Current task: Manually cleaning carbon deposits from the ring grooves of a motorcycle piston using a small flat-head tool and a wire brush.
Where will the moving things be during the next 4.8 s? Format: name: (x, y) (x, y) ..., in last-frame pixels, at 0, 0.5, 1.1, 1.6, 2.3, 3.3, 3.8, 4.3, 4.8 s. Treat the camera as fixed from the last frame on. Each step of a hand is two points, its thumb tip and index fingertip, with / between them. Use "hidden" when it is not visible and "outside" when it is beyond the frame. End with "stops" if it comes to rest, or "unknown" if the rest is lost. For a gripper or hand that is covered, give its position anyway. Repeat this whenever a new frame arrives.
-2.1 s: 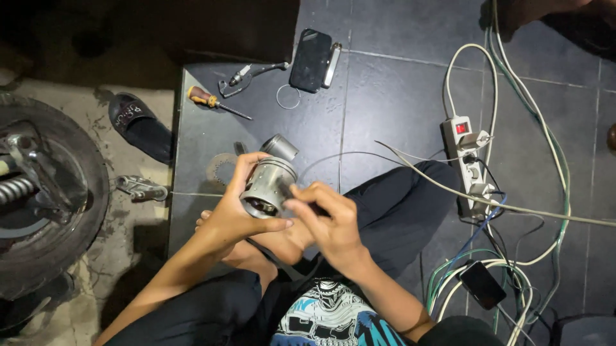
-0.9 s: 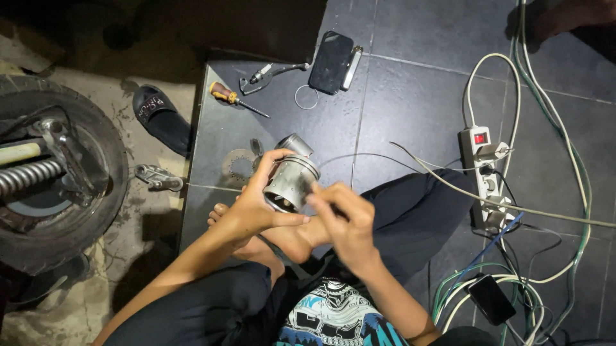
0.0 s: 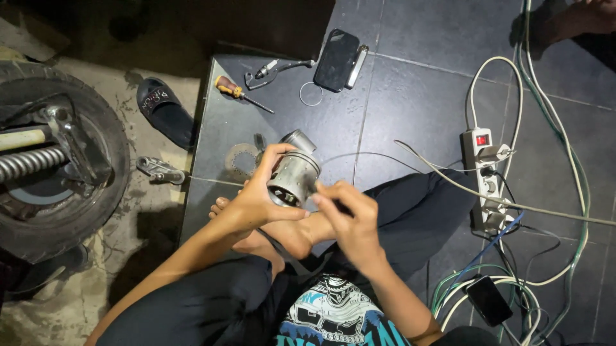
small dark flat scraping strip: (312, 183) (304, 190) (311, 190) (315, 180) (303, 192) (296, 201) (311, 192) (318, 172) (308, 183)
right hand: (313, 196)/(316, 195) (305, 202)/(309, 199) (311, 201)/(315, 203) (314, 192)/(318, 190) (302, 204)/(305, 203) (298, 213)/(300, 208) (312, 203)/(316, 203) (319, 185)/(324, 183) (307, 196)/(310, 200)

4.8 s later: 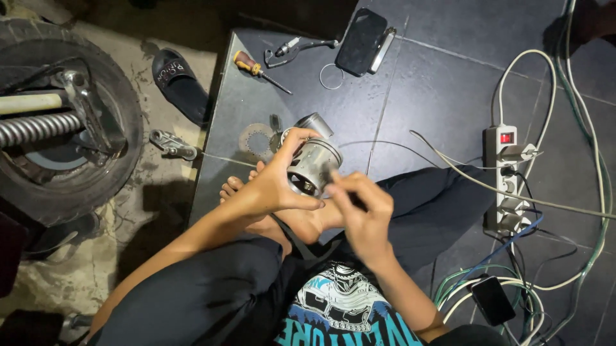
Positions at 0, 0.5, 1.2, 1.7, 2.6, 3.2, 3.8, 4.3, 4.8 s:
small dark flat scraping strip: (328, 171) (336, 172) (326, 180) (336, 165) (341, 153) (340, 161) (336, 167) (329, 176) (368, 154)
right hand: (326, 184)/(329, 188) (334, 186)/(338, 183) (326, 192)/(330, 189) (334, 177)/(339, 173) (339, 168)/(344, 166) (337, 174)/(342, 171) (335, 178)/(337, 178) (325, 186)/(332, 188) (374, 167)/(386, 147)

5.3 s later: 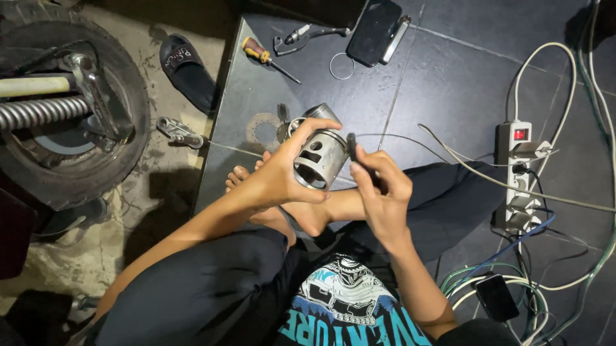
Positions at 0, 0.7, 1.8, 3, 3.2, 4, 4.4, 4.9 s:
small dark flat scraping strip: (352, 147) (338, 157) (341, 145) (339, 146) (326, 167) (329, 164) (332, 163) (328, 166)
left hand: (330, 198)/(338, 127) (328, 191)/(336, 124) (321, 190)/(332, 122) (323, 190)/(330, 120) (324, 190)/(328, 120) (320, 191)/(328, 123) (319, 190)/(328, 119) (323, 192)/(333, 122)
right hand: (351, 166)/(352, 156) (341, 173)/(340, 165) (347, 165)/(345, 157) (345, 166)/(342, 155) (333, 182)/(332, 172) (332, 181)/(332, 174) (334, 177)/(333, 171) (330, 182)/(329, 178)

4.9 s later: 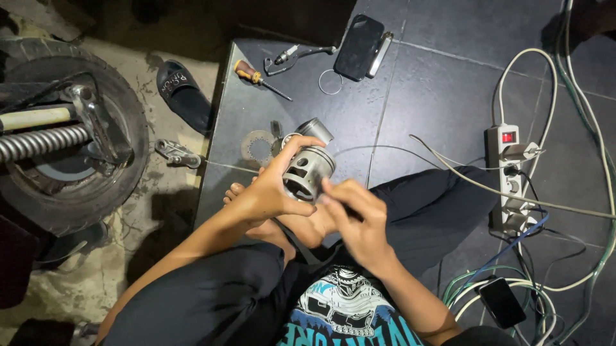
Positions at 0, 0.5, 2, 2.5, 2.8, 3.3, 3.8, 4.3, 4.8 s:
small dark flat scraping strip: (320, 182) (333, 162) (334, 165) (334, 169) (333, 173) (321, 179) (335, 161) (319, 182) (332, 171)
right hand: (322, 197)/(321, 193) (336, 181)/(336, 171) (340, 181)/(338, 167) (330, 185)/(336, 173) (332, 188)/(335, 177) (322, 196)/(324, 183) (336, 178)/(337, 167) (324, 196)/(324, 189) (333, 187)/(336, 177)

